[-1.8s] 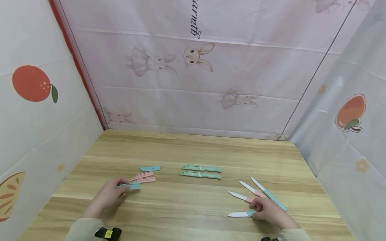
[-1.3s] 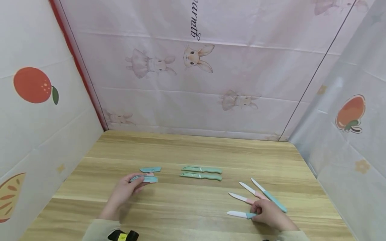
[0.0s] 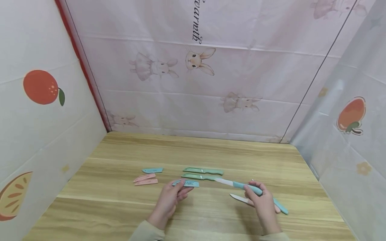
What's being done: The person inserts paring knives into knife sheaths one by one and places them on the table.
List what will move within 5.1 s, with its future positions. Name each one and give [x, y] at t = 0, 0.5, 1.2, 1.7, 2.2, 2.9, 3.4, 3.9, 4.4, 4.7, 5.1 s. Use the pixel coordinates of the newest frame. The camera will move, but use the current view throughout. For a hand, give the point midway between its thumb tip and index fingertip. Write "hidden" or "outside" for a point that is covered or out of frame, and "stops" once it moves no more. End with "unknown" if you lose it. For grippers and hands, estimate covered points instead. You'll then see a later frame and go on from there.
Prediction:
blue knife sheath: [186, 184] [190, 184] [191, 186] [191, 187] [190, 187] stops
blue-handled paring knife: [238, 185] [233, 188] [228, 188] [226, 189] [222, 188] [218, 189] [216, 189] [214, 190] stops
right hand: [243, 183] [241, 184] [236, 183] [235, 185] [231, 186] [227, 187] [224, 186] [222, 186] [222, 188] stops

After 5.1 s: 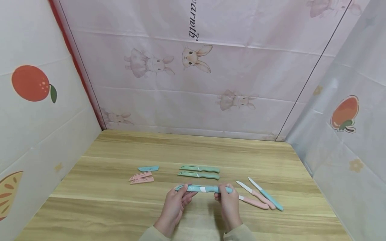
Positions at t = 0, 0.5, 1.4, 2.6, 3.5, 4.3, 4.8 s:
blue knife sheath: [188, 188] [188, 188] [188, 189] hidden [186, 186] [188, 179] [188, 176]
blue-handled paring knife: [208, 189] [208, 189] [207, 189] [206, 191] [203, 186] [202, 179] [203, 177]
right hand: [218, 187] [218, 187] [218, 187] [216, 189] [217, 181] [221, 179] [221, 179]

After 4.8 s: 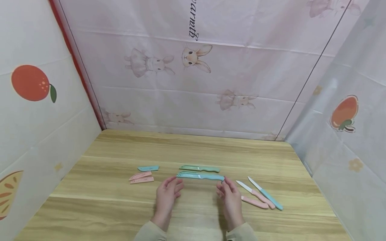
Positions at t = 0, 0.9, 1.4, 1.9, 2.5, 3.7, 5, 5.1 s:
blue knife sheath: [148, 168] [148, 168] [148, 168] [153, 168] [159, 157] [173, 189] [191, 193] [192, 192]
blue-handled paring knife: [264, 192] [264, 192] [264, 192] [264, 192] [264, 192] [268, 192] [246, 184] [242, 185]
left hand: [173, 177] [176, 184] [168, 172] [151, 170] [159, 162] [171, 186] [189, 187] [189, 186]
right hand: [221, 179] [212, 183] [214, 183] [222, 183] [259, 183] [270, 198] [255, 181] [250, 181]

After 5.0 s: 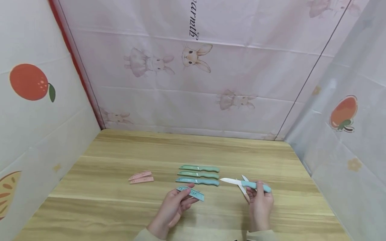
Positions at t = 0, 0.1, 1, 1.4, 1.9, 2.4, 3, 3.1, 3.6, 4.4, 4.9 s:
blue-handled paring knife: [246, 184] [241, 185] [225, 187] [222, 187] [220, 188] [219, 188] [217, 189] [217, 189] [216, 189] [213, 190] [211, 191]
left hand: [189, 186] [189, 185] [187, 182] [185, 182] [184, 181] stops
right hand: [255, 180] [250, 180] [232, 181] [230, 182] [229, 183] [229, 184] [227, 184] [227, 184] [225, 185] [222, 186] [221, 187]

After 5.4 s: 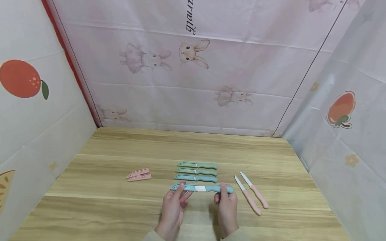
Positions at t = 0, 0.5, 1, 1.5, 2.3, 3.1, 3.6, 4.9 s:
blue knife sheath: [183, 187] [184, 188] [184, 188] [185, 188] [186, 189] [189, 181] [188, 174] [185, 181]
blue-handled paring knife: [209, 189] [208, 189] [207, 189] [206, 189] [204, 189] [204, 182] [202, 176] [198, 182]
right hand: [218, 185] [218, 184] [216, 185] [216, 184] [214, 186] [221, 178] [222, 175] [212, 183]

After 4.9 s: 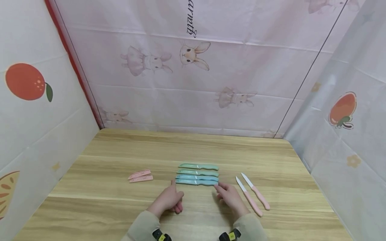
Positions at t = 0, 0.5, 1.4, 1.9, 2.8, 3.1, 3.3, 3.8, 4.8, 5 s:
pink knife sheath: [142, 179] [142, 179] [144, 183] [146, 186] [161, 187] [172, 185] [175, 185] [182, 183] [188, 183] [186, 183]
pink-handled paring knife: [249, 197] [249, 197] [246, 193] [248, 196] [242, 187] [229, 183] [228, 180] [226, 180] [222, 183] [222, 183]
left hand: [175, 186] [168, 180] [141, 184] [143, 185] [165, 185] [170, 184] [173, 183] [179, 180] [184, 180] [184, 180]
right hand: [213, 184] [218, 183] [244, 188] [244, 194] [237, 185] [231, 180] [231, 180] [236, 175] [232, 178] [231, 179]

